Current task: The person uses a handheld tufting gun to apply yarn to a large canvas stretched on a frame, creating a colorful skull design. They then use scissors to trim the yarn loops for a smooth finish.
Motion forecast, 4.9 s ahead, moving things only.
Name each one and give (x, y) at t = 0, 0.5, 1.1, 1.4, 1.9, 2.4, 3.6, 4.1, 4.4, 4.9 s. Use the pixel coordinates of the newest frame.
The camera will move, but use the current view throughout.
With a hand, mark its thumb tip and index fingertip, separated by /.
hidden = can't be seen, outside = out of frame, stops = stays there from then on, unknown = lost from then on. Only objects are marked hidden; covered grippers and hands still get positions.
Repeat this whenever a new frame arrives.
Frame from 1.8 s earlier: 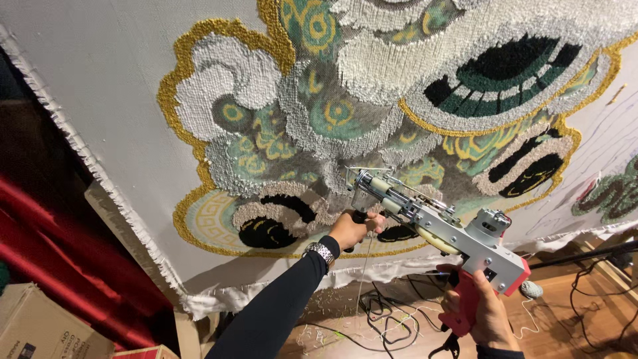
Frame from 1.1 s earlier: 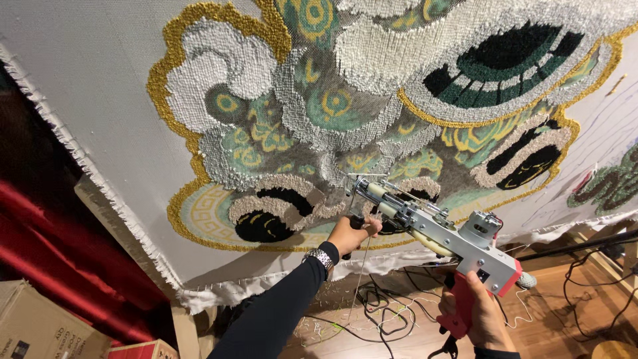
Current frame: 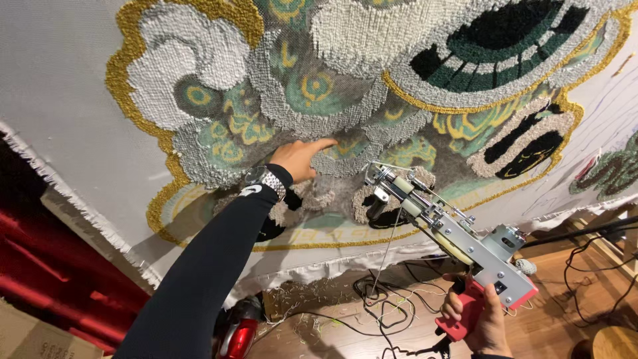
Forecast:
silver tufting gun with red handle: (459, 242) (456, 244) (450, 240) (438, 231) (432, 217) (434, 208) (436, 211) (445, 218) (449, 218) (443, 225)
left hand: (314, 172)/(335, 141) (306, 169)/(335, 141) (318, 173)/(335, 138) (323, 174)/(336, 140) (321, 180)/(330, 147) (328, 180)/(335, 150) (342, 174)/(369, 152) (342, 166)/(370, 144) (342, 165)/(370, 144) (359, 136)/(366, 149)
right hand: (492, 285)/(455, 279) (486, 287)/(448, 283) (473, 279)/(440, 280) (463, 268)/(437, 269) (461, 242)/(442, 241) (457, 234)/(439, 238) (458, 239)/(439, 238) (467, 247)/(444, 251) (469, 250)/(446, 251) (465, 257)/(440, 255)

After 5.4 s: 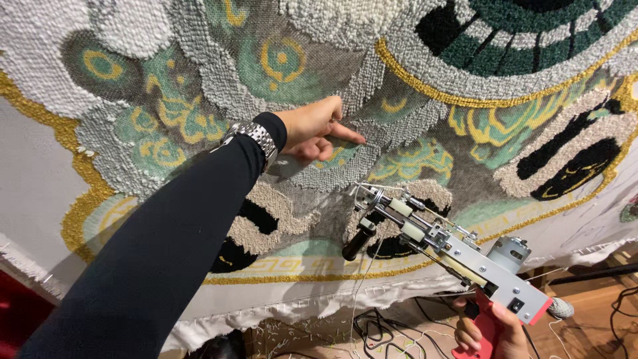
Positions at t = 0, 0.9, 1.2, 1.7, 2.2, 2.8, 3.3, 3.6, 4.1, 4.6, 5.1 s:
silver tufting gun with red handle: (464, 254) (463, 262) (471, 248) (431, 223) (473, 222) (479, 215) (477, 218) (468, 211) (463, 209) (460, 211) (395, 208)
left hand: (343, 114)/(361, 144) (286, 98)/(327, 125) (315, 257)/(327, 221) (329, 225)/(334, 206) (355, 227)/(359, 227) (363, 225)/(371, 224) (366, 223)/(364, 229) (357, 220)/(350, 232) (354, 216)/(349, 222) (346, 200)/(340, 214) (308, 187)/(293, 192)
right hand: (499, 309)/(471, 285) (510, 326)/(485, 285) (525, 318)/(473, 304) (505, 276)/(443, 282) (566, 287)/(479, 288) (560, 273)/(480, 288) (558, 275)/(500, 267) (546, 267)/(470, 281) (539, 264)/(462, 280) (513, 271)/(447, 282) (383, 314)/(415, 267)

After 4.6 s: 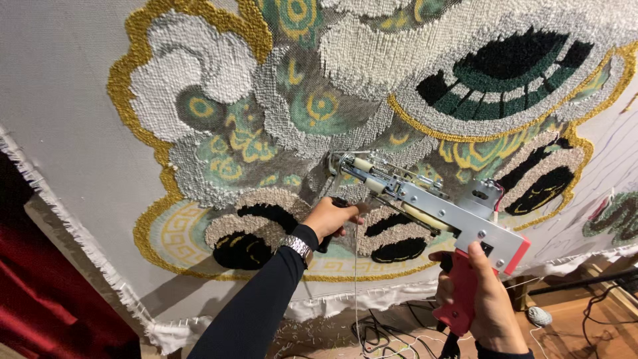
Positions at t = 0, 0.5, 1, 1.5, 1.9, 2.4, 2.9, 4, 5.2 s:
silver tufting gun with red handle: (443, 211) (401, 209) (409, 211) (410, 210) (413, 208) (418, 208) (458, 208) (457, 219) (394, 207)
left hand: (363, 206)/(357, 218) (335, 198)/(323, 202) (319, 184)/(311, 188) (322, 183)/(313, 185) (325, 183)/(314, 187) (325, 186)/(314, 184) (386, 202)/(386, 200) (374, 220)/(376, 224) (343, 193)/(341, 196)
right hand: (475, 245)/(436, 258) (401, 265)/(417, 240) (407, 248)/(395, 267) (406, 248)/(396, 269) (407, 246)/(397, 266) (415, 247)/(401, 268) (498, 249)/(450, 254) (501, 266)/(452, 271) (384, 262)/(398, 254)

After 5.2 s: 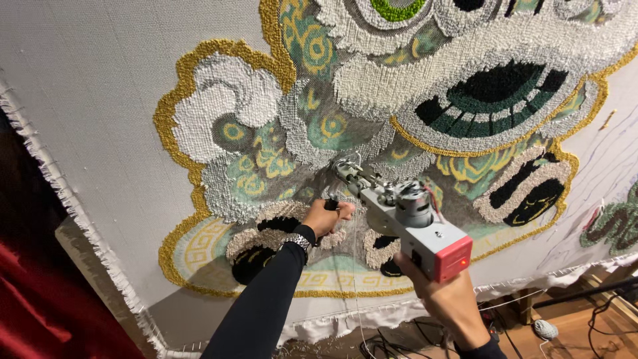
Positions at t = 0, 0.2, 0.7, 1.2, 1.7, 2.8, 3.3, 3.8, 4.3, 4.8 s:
silver tufting gun with red handle: (401, 214) (409, 210) (415, 209) (421, 206) (447, 209) (486, 218) (468, 224) (458, 217) (420, 211) (401, 215)
left hand: (353, 206)/(351, 210) (349, 200)/(341, 213) (348, 195)/(339, 209) (349, 191)/(340, 200) (385, 203)/(376, 197) (399, 207)/(391, 213) (394, 221)/(392, 226) (384, 222)/(383, 225) (362, 207)/(359, 213) (332, 193)/(321, 198)
right hand: (399, 257)/(409, 251) (411, 240)/(406, 255) (415, 237)/(409, 255) (420, 234)/(412, 255) (468, 243)/(438, 252) (528, 261)/(479, 264) (506, 256)/(461, 266) (495, 249)/(453, 262) (426, 243)/(414, 257) (395, 242)/(387, 262)

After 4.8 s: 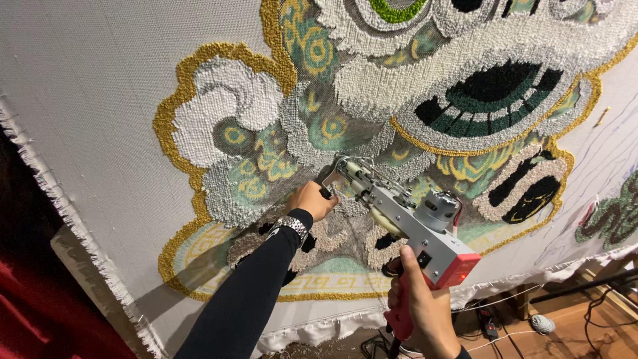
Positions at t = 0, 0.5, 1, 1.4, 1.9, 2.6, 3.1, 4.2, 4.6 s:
silver tufting gun with red handle: (409, 221) (413, 215) (419, 212) (462, 208) (509, 217) (510, 213) (500, 216) (459, 231) (438, 222)
light grey yarn strand: (427, 314) (427, 314) (427, 314) (427, 314) (427, 314) (427, 314) (427, 314) (427, 314) (450, 314)
left hand: (337, 199)/(325, 204) (344, 196)/(331, 203) (351, 194)/(338, 207) (398, 207)/(388, 195) (423, 208)/(421, 203) (341, 173)/(335, 169) (342, 185)/(333, 181) (392, 249)/(389, 239) (375, 259)/(384, 259)
right hand: (405, 250)/(398, 270) (412, 244)/(406, 260) (421, 244)/(407, 262) (500, 243)/(471, 253) (562, 255)/(515, 270) (570, 265)/(499, 265) (554, 256)/(490, 262) (530, 253)/(478, 273) (505, 246)/(463, 244)

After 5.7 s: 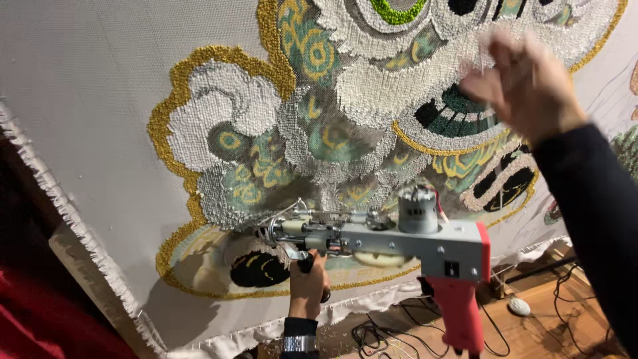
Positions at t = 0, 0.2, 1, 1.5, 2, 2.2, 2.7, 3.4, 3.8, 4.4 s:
silver tufting gun with red handle: (394, 242) (394, 269) (381, 237) (399, 217) (414, 223) (427, 222) (445, 207) (451, 208) (443, 208) (432, 203)
light grey yarn strand: (520, 189) (435, 52) (377, 302) stops
left hand: (322, 260)/(323, 256) (315, 267)/(314, 273) (307, 254)/(312, 255) (335, 248)/(330, 238) (360, 239)/(347, 236) (368, 228)/(347, 221) (367, 217)/(367, 218) (372, 220)/(371, 221) (365, 227)/(371, 227) (358, 218)/(358, 225)
right hand: (535, 37)/(499, 50) outside (456, 229)/(424, 216) (438, 233)/(425, 245) (454, 237)/(443, 242) (465, 240)/(455, 242) (487, 231)/(471, 246) (490, 238)/(476, 254) (486, 240)/(476, 257) (471, 234)/(461, 255)

